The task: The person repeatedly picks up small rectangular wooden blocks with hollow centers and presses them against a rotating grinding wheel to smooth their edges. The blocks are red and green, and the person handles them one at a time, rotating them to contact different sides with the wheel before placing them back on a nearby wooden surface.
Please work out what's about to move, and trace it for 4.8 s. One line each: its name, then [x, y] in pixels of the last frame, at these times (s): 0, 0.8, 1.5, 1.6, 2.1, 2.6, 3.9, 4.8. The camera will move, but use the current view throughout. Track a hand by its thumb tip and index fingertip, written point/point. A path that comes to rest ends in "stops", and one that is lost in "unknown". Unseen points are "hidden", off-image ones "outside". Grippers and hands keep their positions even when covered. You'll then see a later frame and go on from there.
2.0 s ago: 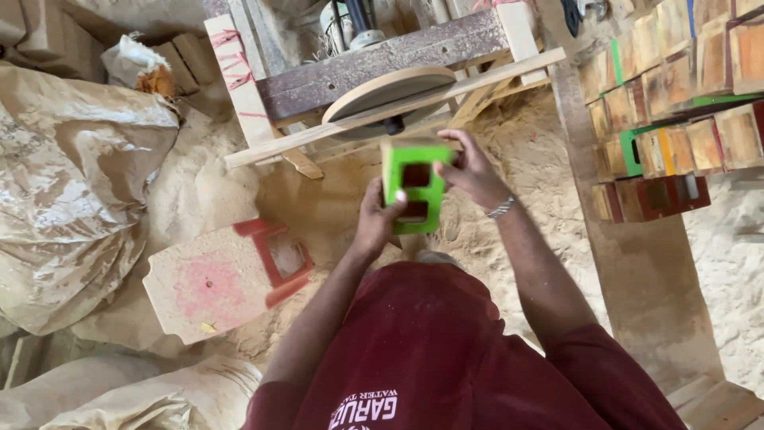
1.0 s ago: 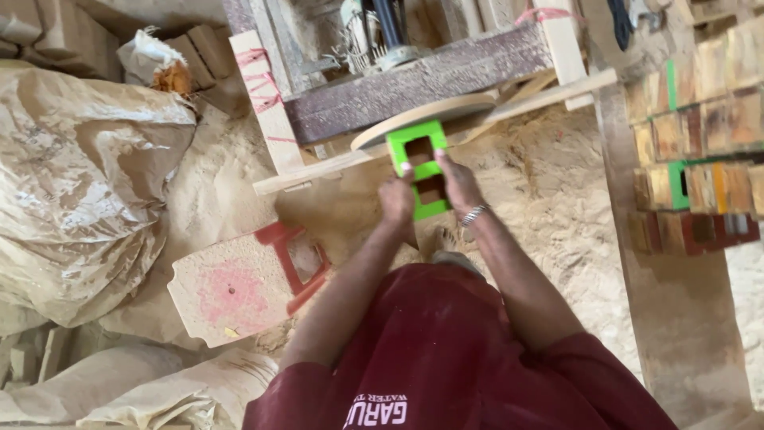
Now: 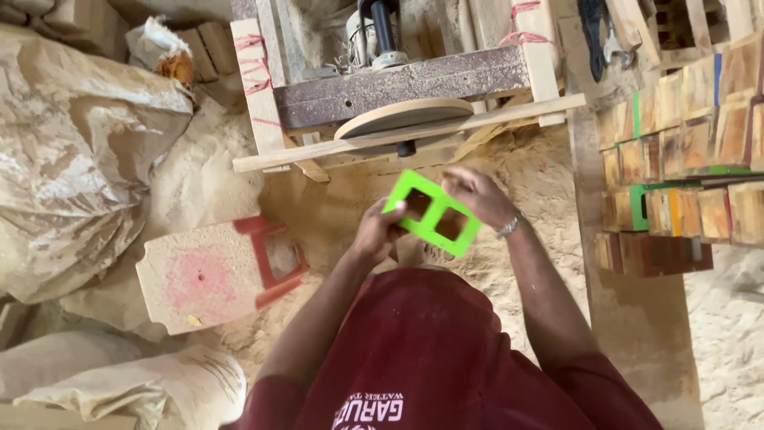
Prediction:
green-faced wooden block with two holes: [432, 213] [372, 154] [422, 149] [429, 145] [462, 126] [449, 206] [434, 158] [464, 173]
left hand: [399, 203]/[403, 196] [338, 166]/[357, 167] [393, 157]/[399, 166] [402, 154]/[405, 164] [439, 139]/[441, 147] [430, 215]/[421, 181] [422, 154]/[423, 160] [454, 165]/[452, 155]
right hand: [452, 180]/[450, 172] [410, 141]/[402, 154] [461, 136]/[450, 144] [468, 132]/[456, 148] [500, 111]/[485, 129] [457, 201]/[473, 175] [456, 138]/[443, 157] [479, 154]/[470, 158]

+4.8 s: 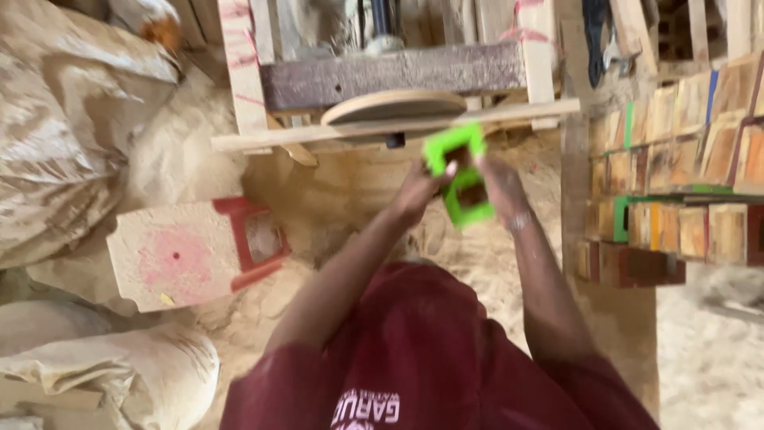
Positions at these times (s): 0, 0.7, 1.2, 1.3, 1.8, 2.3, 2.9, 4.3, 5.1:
green-faced wooden block with two holes: [461, 174] [409, 148] [399, 165] [395, 164] [411, 158] [393, 201] [395, 173] [403, 211] [411, 157]
left hand: [451, 166]/[451, 155] [366, 148]/[388, 142] [366, 136]/[383, 142] [364, 132]/[382, 141] [376, 136]/[390, 141] [376, 177]/[378, 165] [363, 185]/[380, 185] [381, 193]/[367, 179] [373, 146]/[390, 142]
right hand: [478, 157]/[469, 159] [444, 133]/[429, 145] [434, 168]/[413, 177] [429, 172]/[406, 181] [448, 153]/[432, 163] [411, 209]/[419, 184] [427, 148]/[414, 151] [437, 195]/[429, 194] [442, 142]/[430, 157]

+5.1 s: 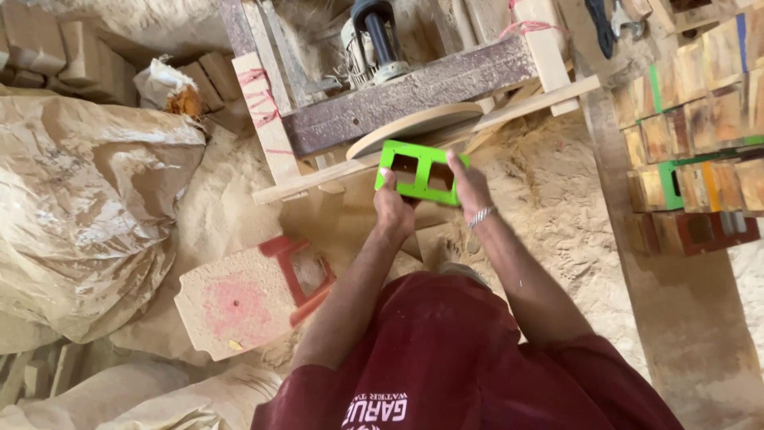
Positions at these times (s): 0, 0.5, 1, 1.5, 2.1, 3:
green-faced wooden block with two holes: [421, 173] [424, 165] [421, 183] [416, 194] [409, 183] [398, 183]
left hand: [384, 171]/[400, 164] [389, 172]/[400, 164] [395, 161]/[408, 160] [397, 204]/[409, 206] [384, 196]/[400, 194] [370, 184]/[382, 189]
right hand: [448, 154]/[439, 169] [450, 146]/[446, 165] [453, 187]/[433, 196] [440, 169]/[426, 172] [428, 153]/[427, 170] [423, 155]/[422, 170]

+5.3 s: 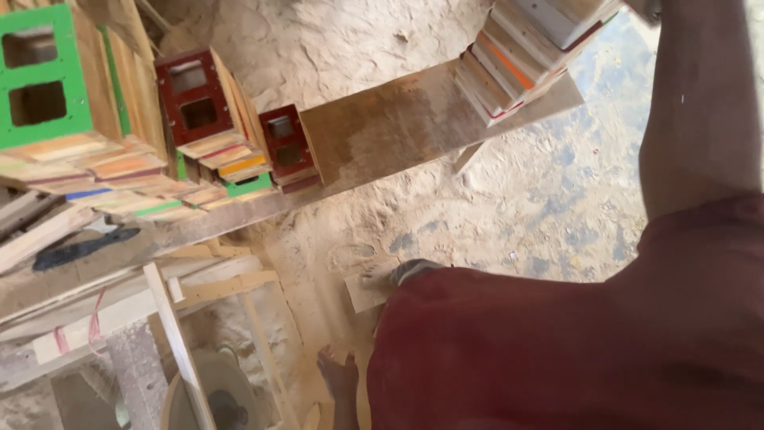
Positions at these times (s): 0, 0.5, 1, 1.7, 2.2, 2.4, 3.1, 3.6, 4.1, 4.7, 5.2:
red-faced wooden block with two holes: [286, 140] [286, 140] [286, 140] [318, 155] [311, 295] [280, 363] outside outside outside [152, 405] outside
left hand: [353, 347]/[326, 341] [352, 366]/[331, 367] [363, 355]/[347, 356] [377, 371]/[364, 375] [347, 337]/[343, 323] [309, 355]/[307, 341] outside outside outside/[233, 421] [181, 413]/[193, 392] outside

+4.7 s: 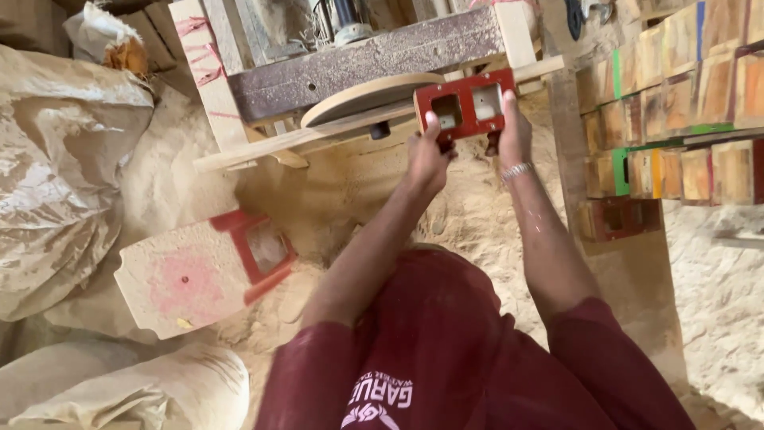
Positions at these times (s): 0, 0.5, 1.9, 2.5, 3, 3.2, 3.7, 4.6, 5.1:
red-faced wooden block with two holes: [466, 106] [448, 188] [392, 157] [443, 134] [432, 206] [394, 187] [350, 144] [409, 128] [450, 103]
left hand: [438, 124]/[437, 129] [428, 232]/[401, 180] [375, 155]/[380, 158] [426, 126]/[418, 135] [391, 205]/[396, 195] [352, 193]/[359, 192] [309, 155]/[332, 156] [372, 135]/[377, 147] [416, 112]/[420, 126]
right hand: [508, 99]/[490, 112] [465, 199]/[473, 160] [410, 135]/[399, 158] [464, 113]/[453, 129] [433, 182]/[433, 173] [432, 145]/[425, 152] [384, 128]/[379, 156] [448, 108]/[439, 115] [491, 81]/[475, 108]

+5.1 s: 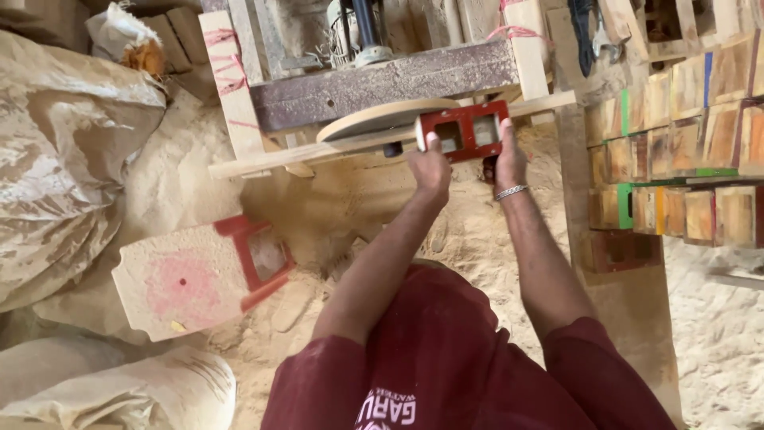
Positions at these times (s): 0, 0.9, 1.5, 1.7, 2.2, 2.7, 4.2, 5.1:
red-faced wooden block with two holes: [464, 133] [400, 183] [401, 167] [421, 162] [446, 157] [435, 214] [408, 157] [397, 208]
left hand: [433, 138]/[434, 151] [380, 171]/[392, 178] [384, 162]/[389, 172] [404, 158]/[405, 167] [430, 148]/[432, 161] [408, 203]/[413, 195] [372, 154]/[384, 153] [387, 209]/[390, 208]
right hand: [508, 120]/[490, 142] [418, 166]/[397, 173] [418, 147]/[409, 166] [440, 139]/[428, 159] [465, 135]/[455, 142] [458, 187]/[460, 199] [444, 139]/[435, 159] [423, 179]/[410, 182]

